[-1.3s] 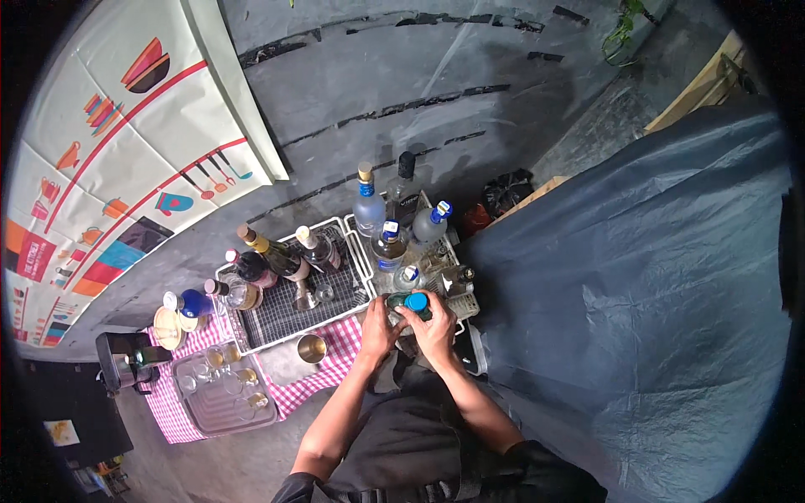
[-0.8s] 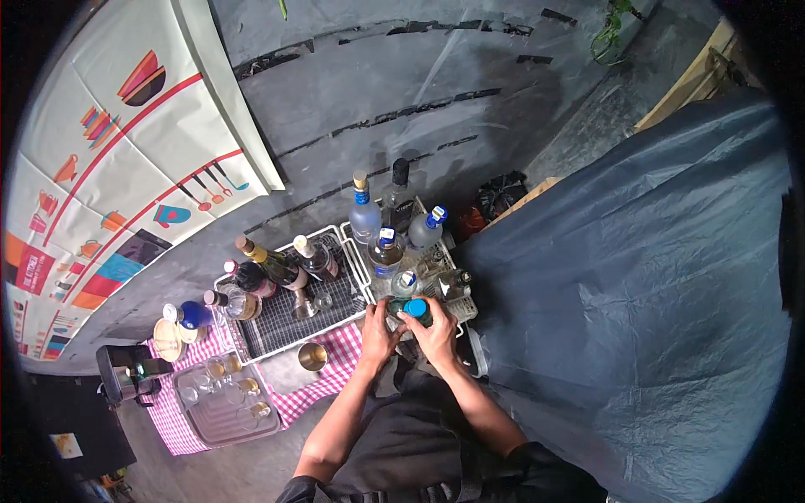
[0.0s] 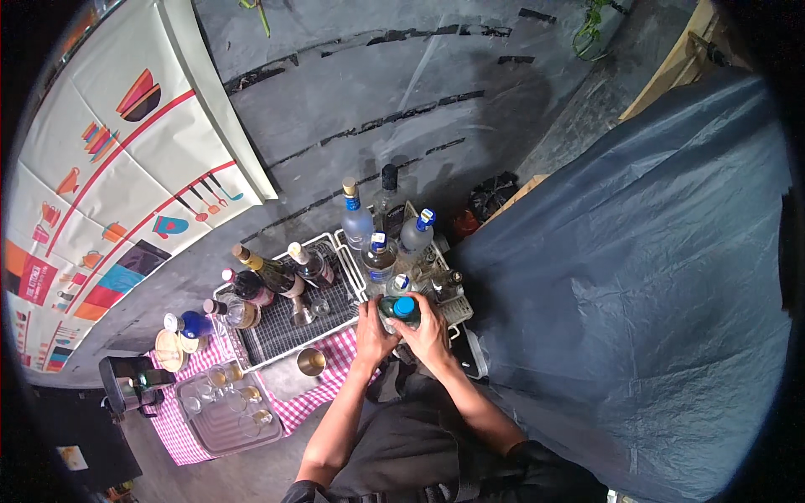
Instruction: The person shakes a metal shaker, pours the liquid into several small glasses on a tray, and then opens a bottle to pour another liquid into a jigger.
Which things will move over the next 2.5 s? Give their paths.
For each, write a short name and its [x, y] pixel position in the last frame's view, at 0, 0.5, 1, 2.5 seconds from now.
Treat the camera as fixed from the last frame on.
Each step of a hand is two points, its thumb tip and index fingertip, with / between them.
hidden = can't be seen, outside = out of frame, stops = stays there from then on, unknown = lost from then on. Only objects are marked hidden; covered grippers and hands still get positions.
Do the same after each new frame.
amber liquor bottle with dark blue cap: [379, 255] [379, 255] [379, 255] [320, 274]
left hand: [398, 329]/[377, 295] [403, 329]/[373, 296] [384, 261]/[360, 235] [340, 284]/[303, 244]
right hand: [390, 319]/[408, 296] [452, 292]/[468, 280] [460, 284]/[469, 275] [381, 342]/[418, 285]

